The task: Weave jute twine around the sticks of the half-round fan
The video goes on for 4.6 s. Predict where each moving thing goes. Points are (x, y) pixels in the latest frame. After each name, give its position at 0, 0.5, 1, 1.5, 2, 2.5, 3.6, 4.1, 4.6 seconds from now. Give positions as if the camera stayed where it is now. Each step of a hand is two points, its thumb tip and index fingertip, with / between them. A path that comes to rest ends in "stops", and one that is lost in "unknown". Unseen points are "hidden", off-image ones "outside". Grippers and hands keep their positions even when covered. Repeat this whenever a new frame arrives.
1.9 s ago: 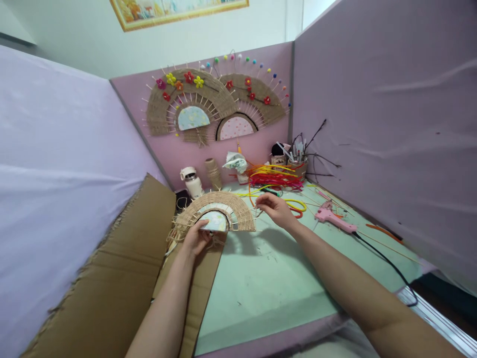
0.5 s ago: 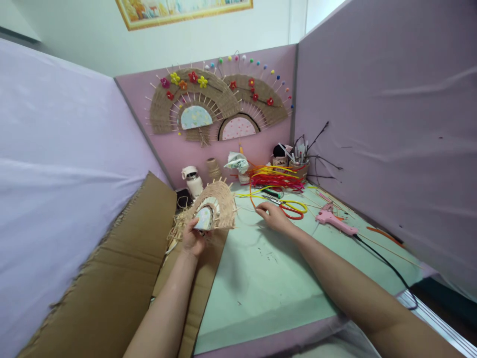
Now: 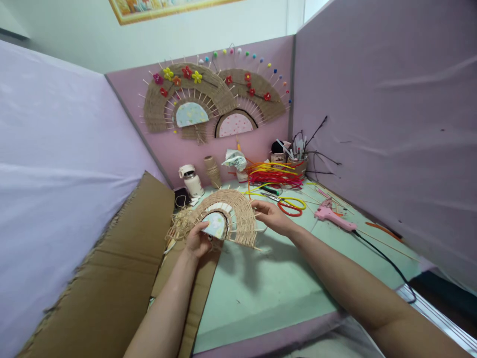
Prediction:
half-round woven jute fan: (224, 214) (225, 217) (226, 220) (226, 225) (226, 230) (222, 221) (229, 240) (232, 235) (229, 244)
left hand: (210, 222)/(213, 217) (211, 225)/(213, 220) (211, 228)/(214, 224) (211, 230)/(213, 228) (210, 234)/(213, 232) (210, 221)/(212, 220) (217, 221)/(217, 215) (218, 222)/(217, 216) (217, 221)/(217, 212)
right hand: (252, 215)/(248, 212) (254, 207)/(256, 212) (257, 203)/(258, 206) (256, 207)/(257, 209) (253, 213)/(255, 216) (252, 213)/(252, 217) (255, 208)/(253, 209) stops

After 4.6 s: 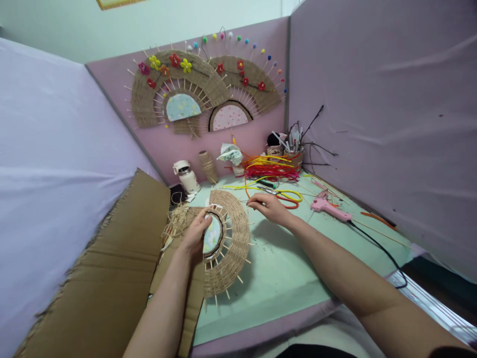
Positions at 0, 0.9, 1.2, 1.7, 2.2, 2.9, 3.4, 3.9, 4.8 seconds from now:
half-round woven jute fan: (225, 240) (228, 248) (228, 247) (230, 251) (233, 259) (236, 267) (237, 269) (238, 273) (243, 273)
left hand: (213, 217)/(212, 208) (219, 222)/(220, 211) (218, 222)/(219, 210) (221, 226)/(223, 212) (224, 231)/(229, 217) (228, 236)/(234, 221) (229, 238)/(235, 223) (230, 242)/(239, 226) (234, 242)/(241, 228)

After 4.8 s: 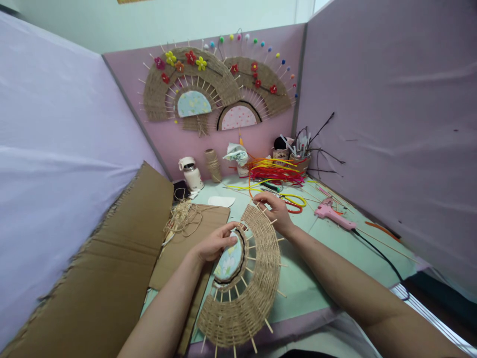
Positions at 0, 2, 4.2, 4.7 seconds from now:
half-round woven jute fan: (246, 272) (259, 269) (252, 246) (250, 247)
strand of jute twine: (255, 200) hidden (219, 193) (216, 191)
right hand: (257, 202)/(254, 202) (249, 213)/(245, 207) (250, 214)/(251, 210) (249, 215)/(250, 210)

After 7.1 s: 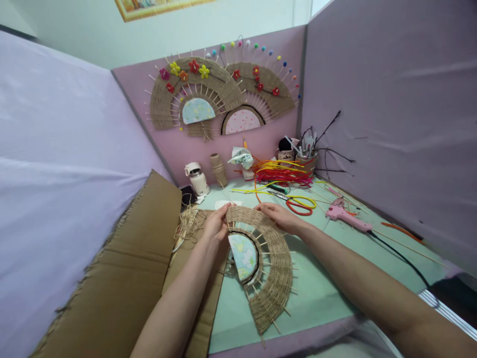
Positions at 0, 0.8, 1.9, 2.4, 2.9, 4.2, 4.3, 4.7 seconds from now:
half-round woven jute fan: (259, 257) (253, 263) (249, 267) (250, 266) (247, 263) (242, 248) stops
red and yellow handled scissors: (294, 203) (294, 203) (292, 201) (308, 205) hidden (248, 206) stops
left hand: (229, 206)/(230, 204) (222, 212)/(223, 209) (220, 215)/(219, 210) (220, 213)/(217, 213) stops
right hand: (259, 207)/(257, 212) (234, 210)/(234, 211) (298, 206)/(301, 206) (301, 209)/(303, 211) unknown

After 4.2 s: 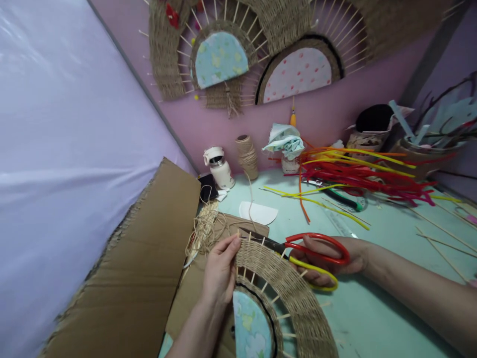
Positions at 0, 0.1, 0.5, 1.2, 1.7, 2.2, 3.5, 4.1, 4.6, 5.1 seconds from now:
half-round woven jute fan: (276, 303) (277, 304) (275, 304) (275, 306) (277, 309) (276, 315) (311, 293) stops
red and yellow handled scissors: (298, 254) (299, 255) (299, 257) (297, 253) (311, 219) (324, 231) (330, 228) stops
left hand: (243, 237)/(239, 234) (243, 238)/(238, 234) (242, 239)/(237, 234) (244, 239)/(238, 235) (245, 239)/(239, 235) (234, 231)/(235, 228) outside outside outside outside
right hand: (299, 236)/(296, 272) (299, 237)/(297, 273) (299, 242)/(300, 275) (288, 247)/(296, 272) (316, 227)/(327, 230) (340, 253)/(336, 242) outside unknown

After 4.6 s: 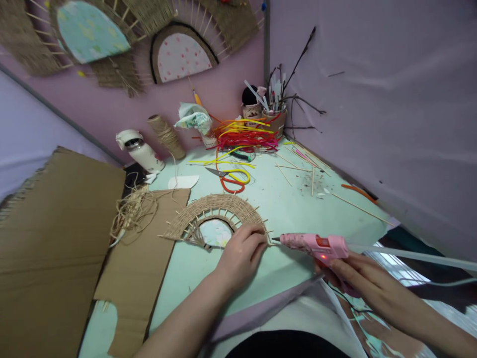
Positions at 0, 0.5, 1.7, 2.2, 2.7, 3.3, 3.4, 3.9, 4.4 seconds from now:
pink hot glue gun: (320, 249) (317, 254) (318, 263) (330, 259) (326, 192) (331, 196) stops
left hand: (265, 243)/(271, 243) (261, 249)/(267, 251) (262, 252)/(268, 256) (263, 252)/(269, 255) (265, 254)/(269, 257) (263, 255)/(268, 258) (263, 255)/(268, 257) (267, 250)/(270, 249) (269, 251)/(273, 249)
right hand: (327, 258)/(332, 282) (321, 264)/(323, 283) (322, 282)/(323, 293) (331, 277)/(314, 265) (328, 201)/(329, 190) (277, 247)/(266, 244) (276, 247)/(266, 245) (278, 247)/(266, 244) (280, 248)/(275, 251)

